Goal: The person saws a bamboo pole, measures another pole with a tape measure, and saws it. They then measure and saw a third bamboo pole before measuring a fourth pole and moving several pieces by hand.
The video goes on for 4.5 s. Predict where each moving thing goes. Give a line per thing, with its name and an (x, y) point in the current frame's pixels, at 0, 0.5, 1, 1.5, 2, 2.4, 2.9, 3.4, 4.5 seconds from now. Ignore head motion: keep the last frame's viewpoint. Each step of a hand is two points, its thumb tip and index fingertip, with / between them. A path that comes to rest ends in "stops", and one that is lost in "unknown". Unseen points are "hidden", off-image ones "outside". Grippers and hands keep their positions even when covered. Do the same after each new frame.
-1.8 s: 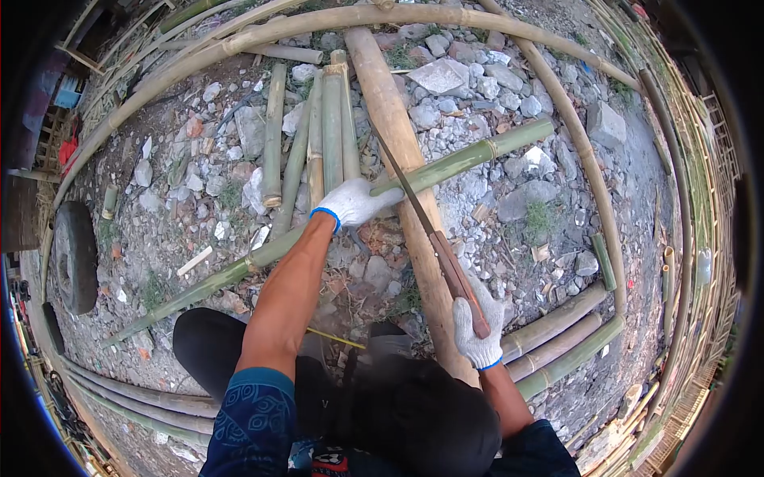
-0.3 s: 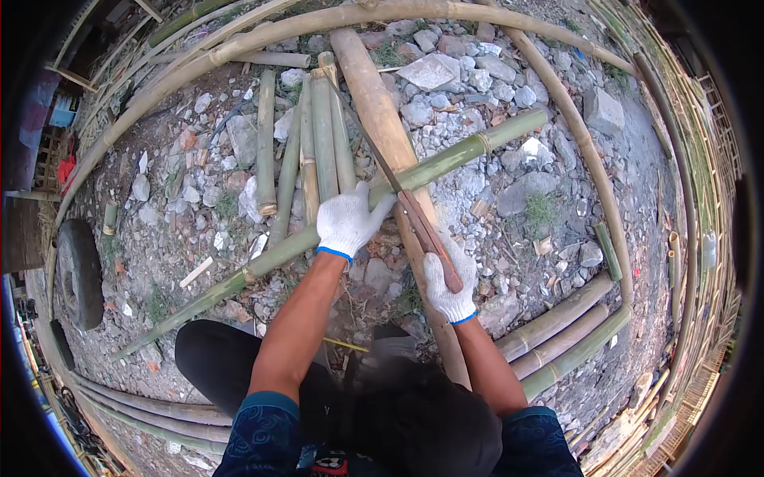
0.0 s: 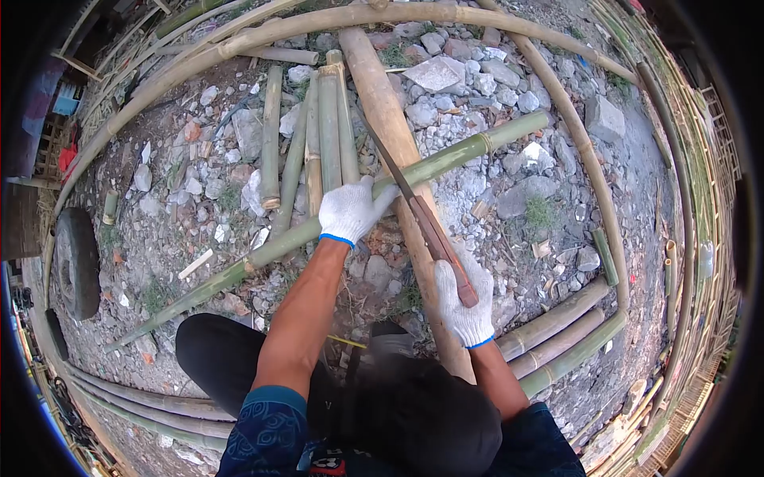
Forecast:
hand saw with wooden handle: (412, 200) (400, 178) (406, 177) (443, 269) (407, 187) (448, 261) (418, 195) (421, 214) (448, 261)
short green and tan bamboo piece: (480, 143) (483, 150) (484, 149) (480, 148) (480, 143) (480, 147) (492, 159) (489, 157) (487, 151)
right hand: (437, 268)/(446, 243) (426, 233)/(431, 213) (424, 240)/(434, 218) (464, 344)/(474, 316) (433, 253)/(438, 230) (469, 331)/(480, 300) (439, 256)/(447, 232) (440, 274)/(451, 246) (466, 332)/(477, 300)

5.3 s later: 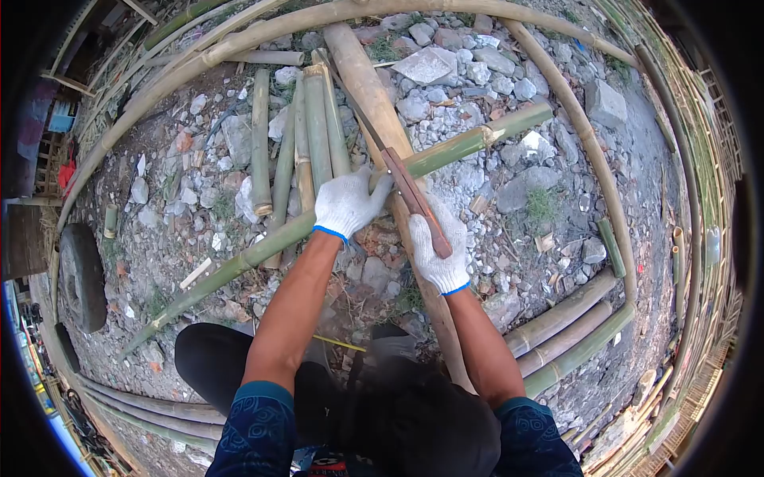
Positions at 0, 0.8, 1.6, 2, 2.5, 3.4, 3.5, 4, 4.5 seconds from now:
hand saw with wooden handle: (388, 157) (397, 190) (415, 174) (417, 181) (390, 142) (511, 256) stops
long green bamboo pole: (260, 252) (257, 246) (276, 249) (268, 258) (268, 269) (261, 255) (260, 254) (249, 260) (249, 260)
short green and tan bamboo piece: (481, 137) (474, 131) (492, 139) (492, 144) (489, 154) (483, 168) (484, 164) (332, 116) (279, 124)
left hand: (387, 180)/(366, 181) (380, 168)/(363, 165) (399, 174)/(387, 184) (386, 168)/(373, 189) (396, 195)/(386, 201) (449, 198)/(440, 172) (448, 191)/(433, 173) (228, 192)/(253, 189) (219, 291)/(193, 261)
right hand: (410, 219)/(420, 193) (419, 253)/(431, 224) (441, 247)/(450, 222) (442, 255)/(452, 232) (417, 197)/(426, 180) (455, 320)/(481, 300) (448, 319)/(474, 298) (451, 317)/(474, 300) (451, 319)/(472, 303)

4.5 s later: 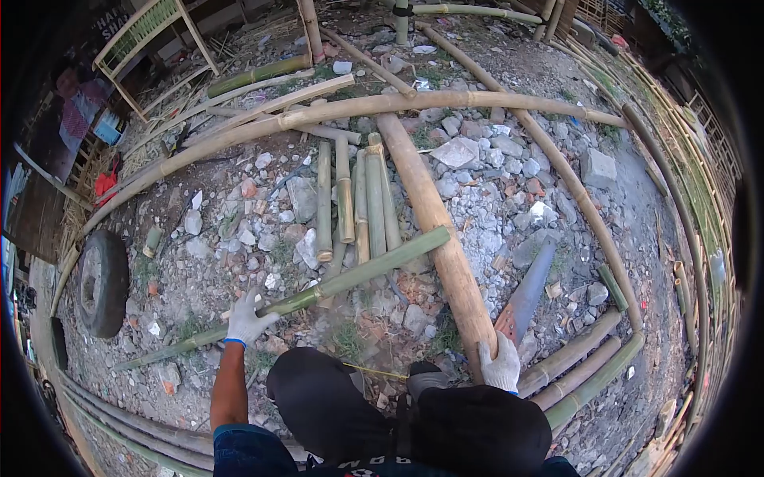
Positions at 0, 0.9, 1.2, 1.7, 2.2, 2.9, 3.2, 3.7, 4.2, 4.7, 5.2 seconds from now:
hand saw with wooden handle: (525, 298) (525, 298) (527, 294) (526, 295) (566, 324) (517, 247) (480, 254) (460, 261) (489, 317) (486, 304) (484, 299)
long green bamboo pole: (298, 301) (360, 293) (339, 282) (355, 271) (358, 272) (380, 315) (371, 295) (349, 298) (362, 293) stops
left hand: (276, 317)/(252, 288) (327, 317)/(322, 301) (336, 291)/(329, 276) (345, 291)/(338, 262) (416, 278)/(404, 259) (427, 318)/(414, 297) (385, 305)/(371, 286) (421, 262)/(403, 251) (446, 256)/(424, 261) stops
right hand: (482, 345)/(498, 333) (498, 333)/(506, 324) (497, 337)/(509, 322) (499, 341)/(501, 336) (563, 359)/(561, 366) (520, 311)/(529, 312) (490, 312)/(505, 308) (465, 313)/(481, 303) (500, 369)/(509, 345) (496, 357)/(505, 330) (496, 351)/(503, 326)

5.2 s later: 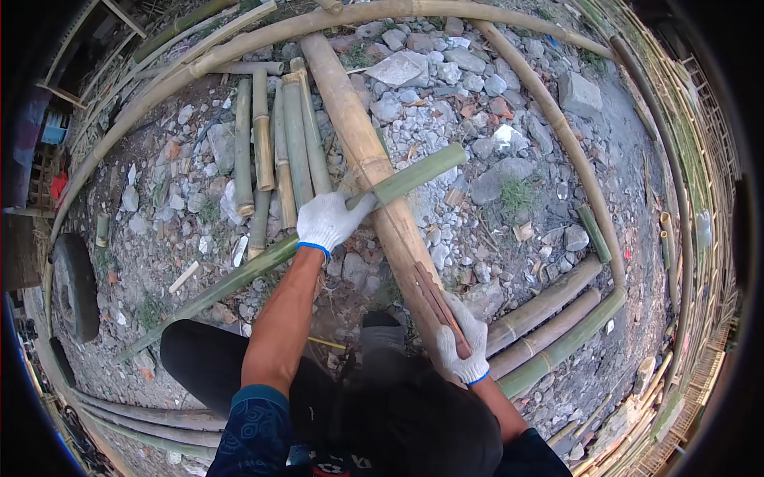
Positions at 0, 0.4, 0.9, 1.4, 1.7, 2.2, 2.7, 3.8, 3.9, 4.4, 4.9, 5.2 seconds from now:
hand saw with wooden handle: (415, 265) (380, 197) (383, 210) (380, 198) (403, 233) (422, 262) (371, 175) (362, 155) (362, 161) (369, 167) (369, 163) (392, 197)
long green bamboo pole: (289, 247) (284, 249) (277, 244) (281, 239) (283, 238) (279, 232) (275, 231) (268, 234) (268, 235) (282, 234) (269, 231) (267, 230)
left hand: (371, 198)/(346, 203) (370, 197)/(343, 204) (364, 190)/(341, 200) (367, 187)/(341, 198) (369, 185)/(343, 198) (361, 173)/(339, 190) (357, 195)/(340, 179) (348, 195)/(347, 185) (347, 196)/(345, 185) (357, 199)/(348, 184) (350, 195)/(345, 197) (350, 195)/(341, 195)
right hand: (438, 327)/(449, 294) (407, 262)/(417, 232) (414, 275)/(423, 245) (409, 261)/(415, 234) (425, 295)/(435, 266) (447, 331)/(458, 300) (398, 231)/(406, 204) (390, 211)/(397, 186) (391, 219)/(398, 194) (403, 226)/(410, 203) (400, 219)/(406, 193) (426, 263)/(434, 239)

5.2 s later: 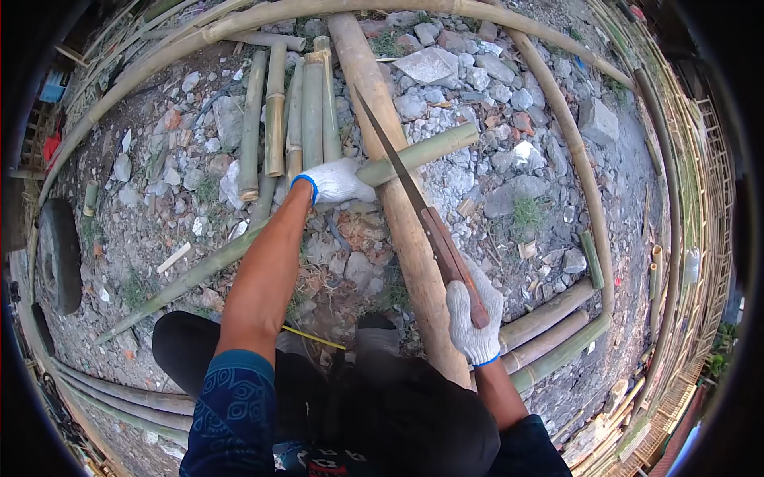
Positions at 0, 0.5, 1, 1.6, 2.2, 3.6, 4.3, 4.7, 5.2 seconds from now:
hand saw with wooden handle: (423, 211) (449, 275) (400, 173) (402, 173) (397, 166) (425, 245) (383, 155) (383, 160) (404, 206)
long green bamboo pole: (275, 224) (278, 224) (284, 235) (293, 228) (277, 228) (278, 214) (269, 214) (275, 211) (279, 212)
left hand: (370, 197)/(359, 194) (372, 197)/(358, 195) (380, 212)/(369, 205) (375, 209)/(365, 207) (385, 176)/(358, 183) (376, 165)/(353, 161) (367, 155)/(348, 170) (370, 166)/(351, 161) (375, 165)/(355, 166)
right hand: (450, 285)/(458, 259) (476, 358)/(486, 327) (430, 242)/(438, 221) (429, 243)/(435, 221) (420, 231)/(427, 204) (449, 315)/(457, 286) (411, 220)/(418, 195) (408, 221)/(416, 194) (423, 271)/(435, 243)

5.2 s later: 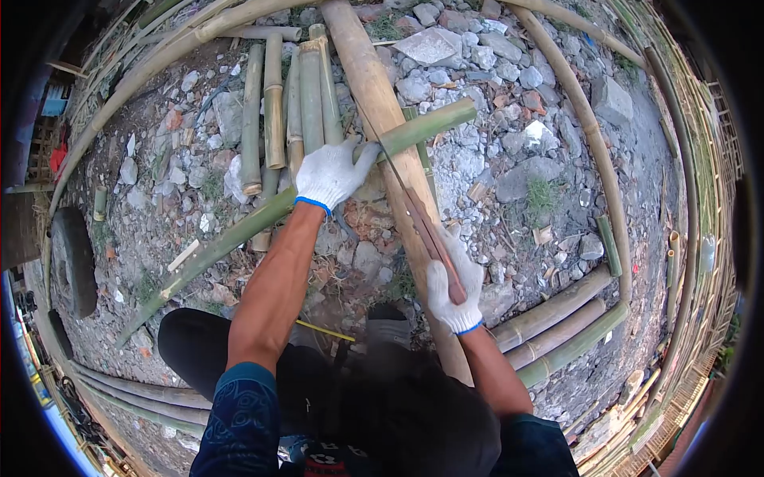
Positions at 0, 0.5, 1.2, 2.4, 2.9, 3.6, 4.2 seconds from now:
hand saw with wooden handle: (406, 193) (390, 149) (391, 157) (411, 161) (461, 278) (440, 223) (403, 160)
long green bamboo pole: (279, 205) (279, 213) (273, 220) (289, 220) stops
left hand: (375, 151)/(356, 153) (381, 153)/(350, 176) (375, 158)/(350, 166) (392, 157)/(370, 174) (391, 155)/(370, 172) (386, 146)/(364, 161) (385, 152)/(369, 164)
right hand: (428, 263)/(440, 232) (417, 225)/(428, 196) (417, 222)/(426, 192) (439, 233)/(445, 212) (482, 355)/(493, 321) (472, 303)/(481, 271) (435, 225)/(440, 202)

